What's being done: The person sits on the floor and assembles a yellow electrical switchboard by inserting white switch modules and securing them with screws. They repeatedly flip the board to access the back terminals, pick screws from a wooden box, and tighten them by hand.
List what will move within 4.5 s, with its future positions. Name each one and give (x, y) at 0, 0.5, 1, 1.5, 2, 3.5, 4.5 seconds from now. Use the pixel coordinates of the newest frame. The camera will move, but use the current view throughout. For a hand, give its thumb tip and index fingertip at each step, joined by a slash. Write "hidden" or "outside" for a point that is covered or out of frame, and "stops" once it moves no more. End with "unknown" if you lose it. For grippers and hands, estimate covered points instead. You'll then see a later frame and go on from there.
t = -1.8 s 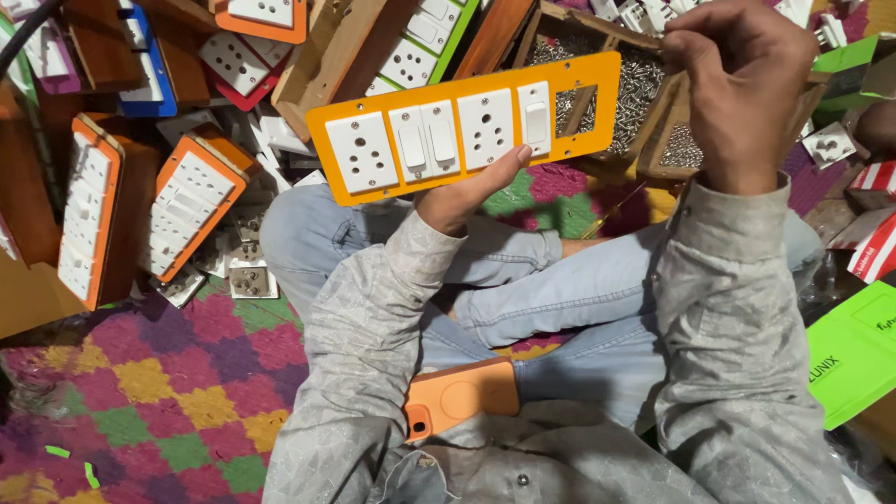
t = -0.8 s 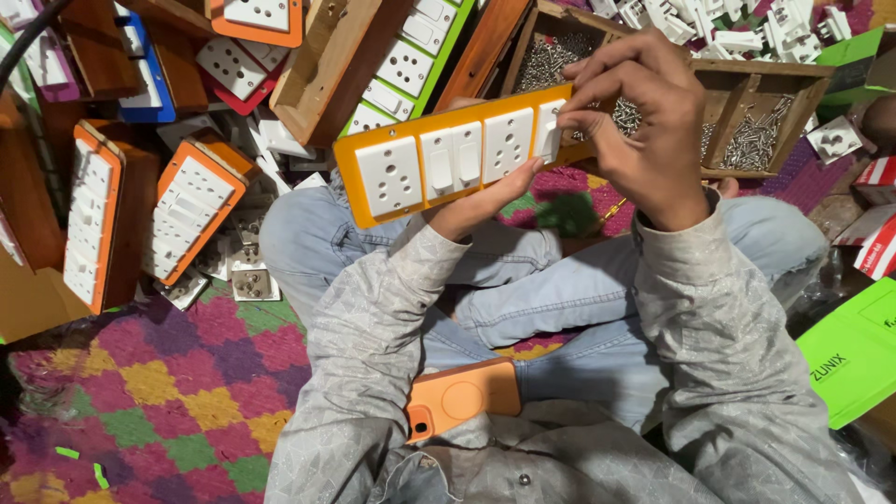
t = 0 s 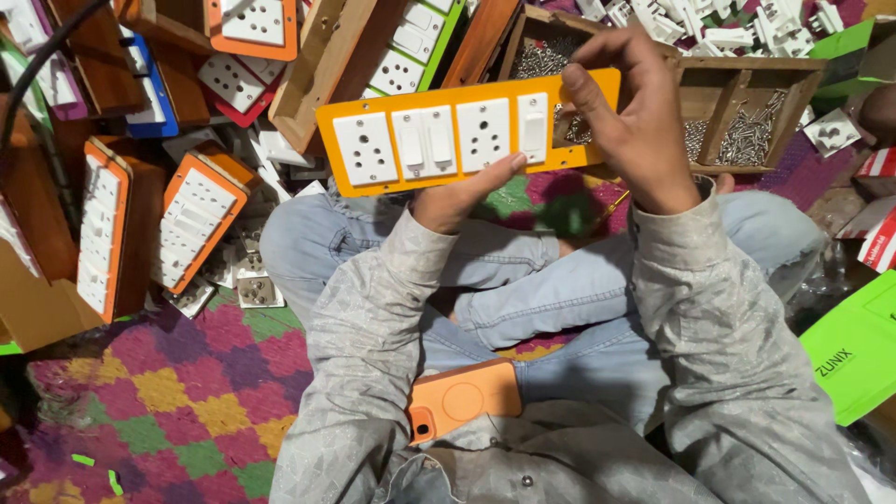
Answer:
yellow switchboard plate: (470, 132) (543, 107) (531, 118) (471, 123) (475, 116) (481, 126) (478, 127)
left hand: (518, 168)/(517, 140) (555, 183)/(543, 133) (542, 169)/(516, 91) (430, 106)/(486, 92) (430, 100)/(493, 90) (428, 105)/(505, 97) (426, 110)/(503, 103)
right hand: (567, 78)/(580, 71) (619, 52)/(621, 71) (678, 22)/(622, 61) (542, 120)/(547, 111) (544, 71)/(550, 64) (510, 121)/(524, 82) (512, 122)/(523, 99)

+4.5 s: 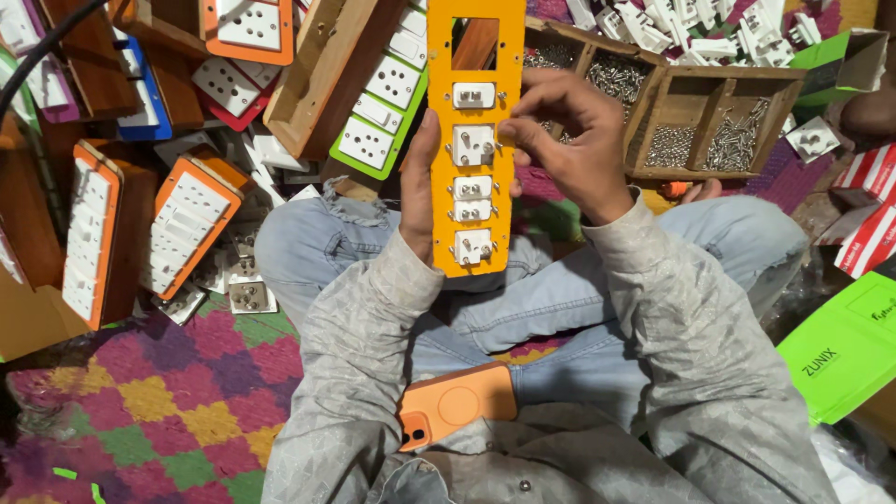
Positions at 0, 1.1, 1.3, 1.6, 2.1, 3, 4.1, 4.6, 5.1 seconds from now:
yellow switchboard plate: (473, 132) (495, 139) (502, 138) (499, 145) (477, 136) (474, 135) (467, 152) (471, 157) (475, 158)
left hand: (422, 114)/(497, 108) (486, 146)/(490, 102) (494, 152)/(493, 107) (475, 135)/(506, 113) (429, 115)/(504, 118) (425, 121)/(494, 111) (462, 123)/(459, 111) (474, 130)/(467, 114) (479, 129)/(469, 113)
right hand: (507, 127)/(517, 105) (518, 108)/(528, 96) (524, 100)/(536, 105) (547, 80)/(544, 124) (504, 125)/(517, 106) (501, 126)/(514, 108) (600, 112)/(629, 107) (613, 104)/(624, 103) (570, 84)/(569, 70)

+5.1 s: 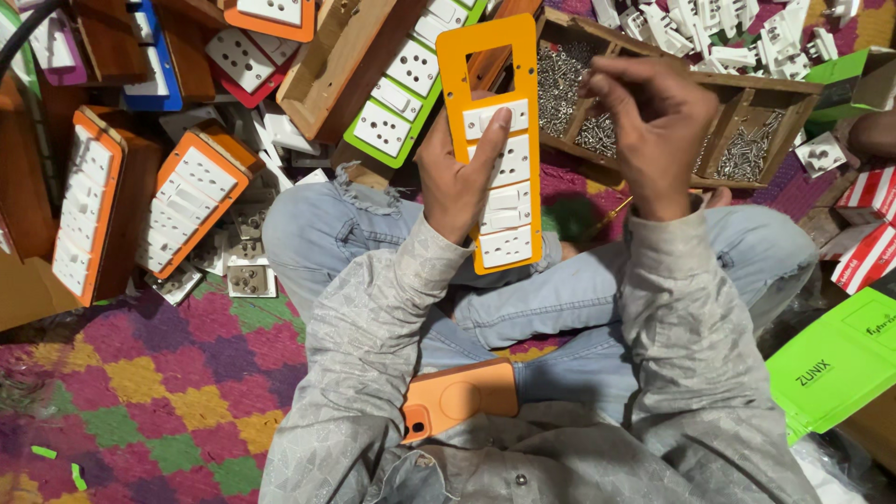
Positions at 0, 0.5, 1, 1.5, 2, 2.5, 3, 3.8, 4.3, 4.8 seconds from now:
yellow switchboard plate: (496, 148) (503, 149) (518, 147) (486, 142) (523, 125) (612, 210) (547, 63) (464, 50) (482, 57) (487, 59)
small metal screw: (585, 74) (533, 126) hidden hidden hidden hidden hidden hidden hidden hidden
left hand: (504, 118)/(493, 102) (515, 126)/(499, 105) (536, 151)/(513, 119) (480, 105)/(468, 85) (513, 122)/(491, 66) (561, 240)/(558, 168) (522, 156)/(501, 102) (402, 95)/(489, 75) (421, 100)/(479, 86) (425, 103)/(477, 81)
right hand: (599, 79)/(599, 64) (541, 131)/(550, 119) (540, 142)/(552, 105) (517, 137)/(521, 111) (564, 133)/(550, 98) (636, 193)/(620, 164) (738, 42)/(721, 46) (553, 93)/(553, 87) (521, 124)/(530, 103) (515, 125)/(522, 108)

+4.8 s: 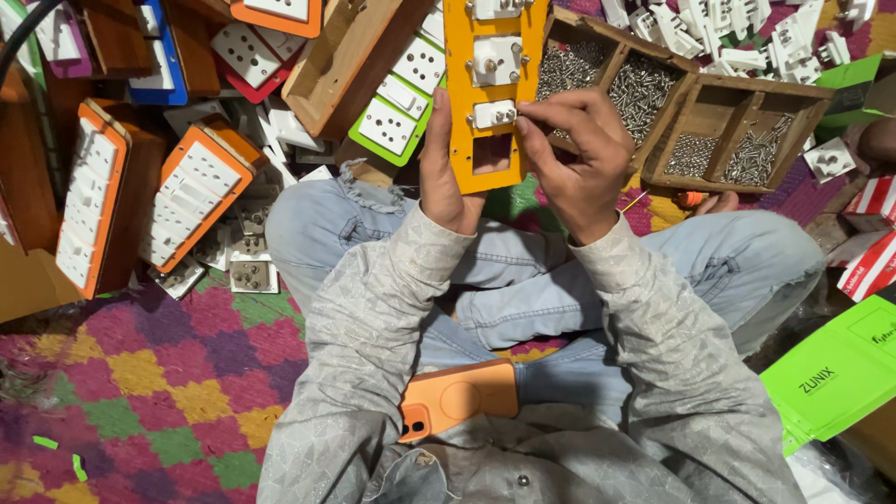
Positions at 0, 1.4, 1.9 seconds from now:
right hand: (522, 121)/(530, 104) (515, 138)/(522, 117) (510, 139)/(516, 105)

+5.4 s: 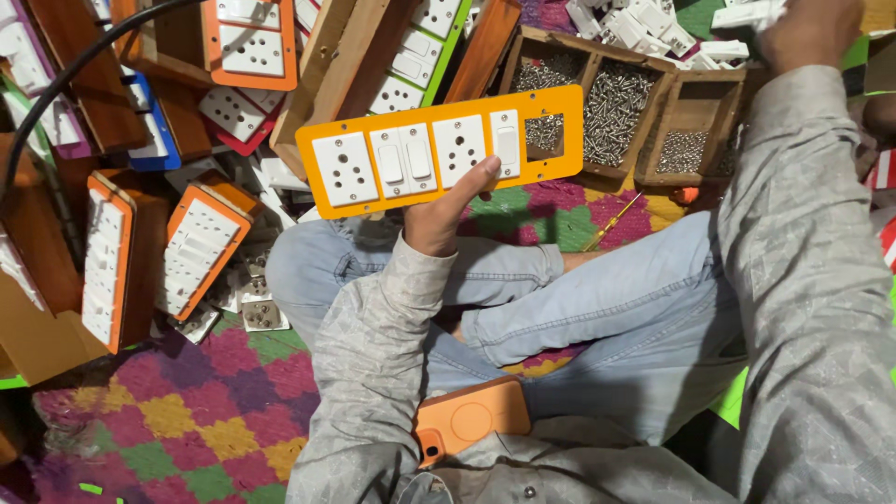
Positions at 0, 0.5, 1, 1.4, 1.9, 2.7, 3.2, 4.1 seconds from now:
yellow switchboard plate: (442, 150) (446, 149) (439, 146) (448, 149) (423, 135) (421, 141) (450, 155) (480, 177)
white socket module: hidden hidden (576, 70) (535, 93) (511, 81) (526, 102) (556, 125) (573, 144)
left hand: (490, 170)/(488, 162) (498, 162)/(494, 155) (497, 150)/(499, 137) (504, 150)/(506, 128) (476, 139)/(472, 121) (476, 154)/(473, 140) (505, 170)/(504, 160) (513, 187)/(516, 159)

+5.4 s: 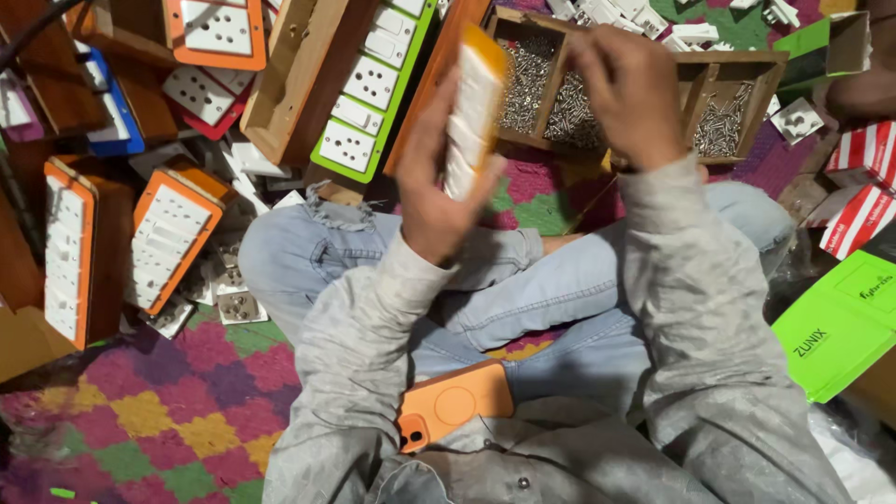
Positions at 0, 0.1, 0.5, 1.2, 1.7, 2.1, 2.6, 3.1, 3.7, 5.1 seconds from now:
yellow switchboard plate: (472, 119) (436, 145) (431, 153) (450, 160) (462, 168) (462, 169) (453, 166) (449, 167) (450, 166) (475, 139)
white socket module: (477, 77) (426, 67) (418, 62) (451, 71) (473, 82) (475, 83) (458, 78) (453, 80) (454, 79) (469, 65)
left hand: (494, 165)/(446, 84) (437, 135)/(423, 74) (384, 120)/(439, 73) (407, 119)/(473, 103) (423, 124)/(489, 112) (420, 126)/(487, 112) (407, 126)/(471, 102) (402, 126)/(462, 100) (402, 122)/(467, 103) (447, 118)/(423, 77)
right hand: (574, 54)/(575, 73) (544, 82)/(549, 71) (522, 118)/(525, 110) (529, 69)/(529, 49) (501, 92)/(503, 75) (495, 103)/(507, 86) (491, 115)/(495, 107) (499, 121)/(495, 86) (496, 117)/(502, 85) (492, 114)/(493, 72)

